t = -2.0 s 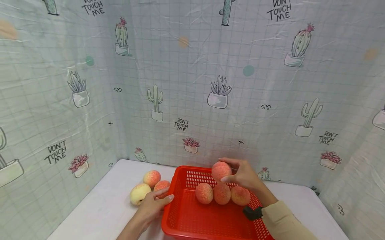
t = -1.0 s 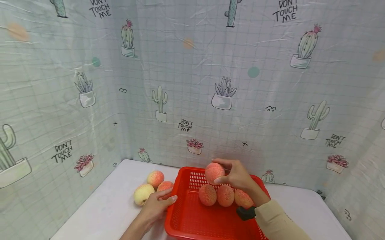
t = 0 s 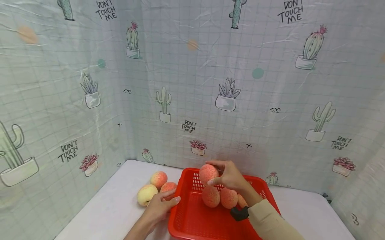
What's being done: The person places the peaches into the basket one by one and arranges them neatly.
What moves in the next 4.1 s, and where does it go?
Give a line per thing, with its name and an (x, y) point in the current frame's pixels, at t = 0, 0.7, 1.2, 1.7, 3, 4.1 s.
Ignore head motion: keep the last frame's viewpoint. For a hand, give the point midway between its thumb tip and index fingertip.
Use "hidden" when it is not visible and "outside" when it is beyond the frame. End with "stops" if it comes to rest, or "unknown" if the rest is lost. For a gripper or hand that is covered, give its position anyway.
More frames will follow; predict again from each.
pink peach: (208, 175) (203, 175) (200, 176) (199, 178) (195, 182) (194, 185)
right hand: (205, 174) (200, 175) (196, 176) (194, 178) (190, 182) (189, 185)

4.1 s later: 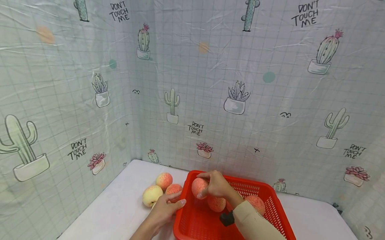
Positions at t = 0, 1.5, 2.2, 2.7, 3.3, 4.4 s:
pink peach: (200, 188) (200, 192) (199, 193) (199, 194) (199, 201) (200, 203)
right hand: (195, 187) (194, 191) (194, 192) (193, 194) (193, 201) (211, 186)

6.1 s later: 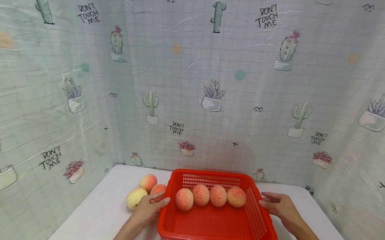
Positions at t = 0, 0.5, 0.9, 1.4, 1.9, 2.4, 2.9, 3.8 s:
pink peach: hidden (148, 213) (148, 213) (148, 213) (146, 211) (147, 210) (148, 209) (147, 204)
left hand: (166, 196) (162, 197) (152, 194) (141, 201) (146, 209) (152, 212) (152, 212) (149, 204)

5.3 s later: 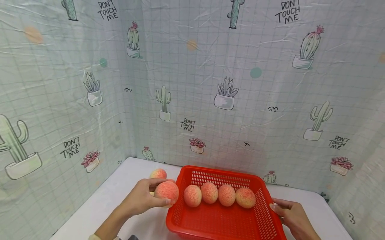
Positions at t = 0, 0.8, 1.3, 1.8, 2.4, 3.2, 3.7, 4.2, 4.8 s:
pink peach: (167, 193) (175, 194) (179, 194) (183, 194) (192, 195) (194, 199) (193, 201) (193, 203) (192, 204)
left hand: (169, 191) (178, 192) (182, 191) (187, 191) (195, 193) (197, 198) (196, 201) (196, 203) (194, 207)

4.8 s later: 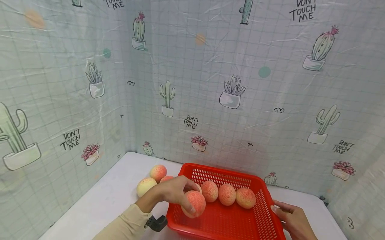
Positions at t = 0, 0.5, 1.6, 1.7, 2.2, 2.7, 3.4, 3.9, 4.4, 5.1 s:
pink peach: (194, 203) (194, 206) (193, 211) (193, 211) (192, 212) (192, 215) (192, 216) (191, 217) stops
left hand: (195, 206) (195, 208) (194, 214) (194, 215) (194, 216) (192, 218) (190, 220) (190, 219) (191, 202) (156, 182)

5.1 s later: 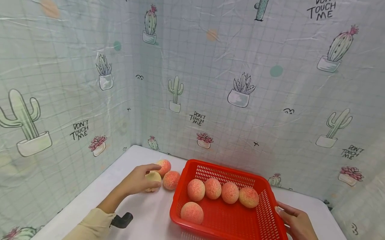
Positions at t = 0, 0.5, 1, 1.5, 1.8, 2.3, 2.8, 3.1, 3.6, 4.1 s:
pale yellow peach: (152, 180) (152, 180) (152, 181) (152, 181) (153, 179) (154, 178) (160, 179) (163, 180) (170, 180) (177, 183)
left hand: (160, 177) (150, 175) (153, 177) (153, 177) (154, 176) (157, 177) (163, 177) (166, 178) (174, 179) (180, 180)

